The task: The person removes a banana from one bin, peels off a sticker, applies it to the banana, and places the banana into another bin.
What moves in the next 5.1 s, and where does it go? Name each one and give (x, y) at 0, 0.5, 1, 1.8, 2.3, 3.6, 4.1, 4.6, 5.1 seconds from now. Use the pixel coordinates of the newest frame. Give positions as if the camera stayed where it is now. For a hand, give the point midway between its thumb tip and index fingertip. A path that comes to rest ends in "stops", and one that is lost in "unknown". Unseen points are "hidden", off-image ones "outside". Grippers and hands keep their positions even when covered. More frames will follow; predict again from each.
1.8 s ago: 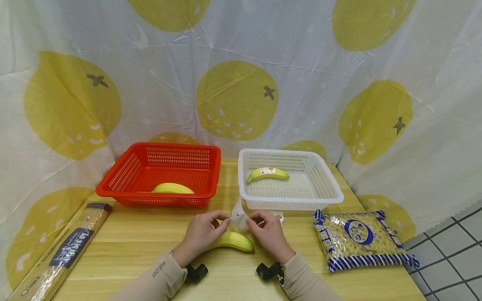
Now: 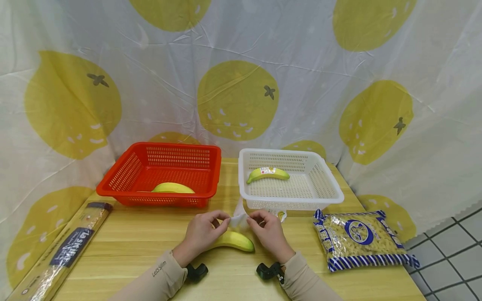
white printed banana sticker: (235, 221) (235, 221) (234, 220) (234, 219) (233, 218) (231, 227) (232, 228) (227, 228) (225, 233)
long backing strip of stickers: (242, 214) (243, 214) (243, 214) (244, 215) (244, 215) (254, 214) stops
left hand: (224, 222) (224, 222) (223, 222) (223, 222) (222, 221) (218, 232) (218, 234) (214, 230) (214, 227)
right hand: (242, 221) (243, 220) (243, 219) (245, 219) (243, 220) (233, 221) (230, 225) (229, 226) (227, 229)

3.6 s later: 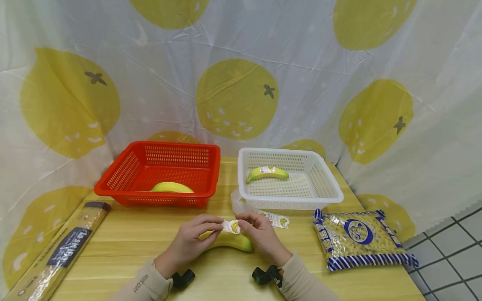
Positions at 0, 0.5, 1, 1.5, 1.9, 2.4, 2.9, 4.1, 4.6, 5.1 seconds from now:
white printed banana sticker: (230, 227) (231, 228) (226, 228) (224, 233) stops
right hand: (233, 221) (229, 225) (228, 226) (226, 229) (227, 231) stops

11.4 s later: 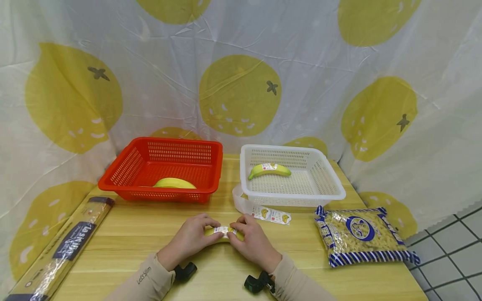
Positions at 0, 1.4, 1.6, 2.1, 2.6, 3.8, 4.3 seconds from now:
yellow banana with green tips: (224, 236) (224, 234) (224, 233) (225, 231) (231, 231) (267, 239) (283, 192)
white printed banana sticker: (223, 231) (223, 231) (223, 230) (225, 230) (231, 228) (268, 235) (286, 190)
left hand: (217, 233) (220, 233) (217, 234) (215, 234) (214, 229) (242, 189) (241, 189)
right hand: (224, 232) (222, 232) (225, 233) (231, 235) (244, 235) (282, 243) (298, 200)

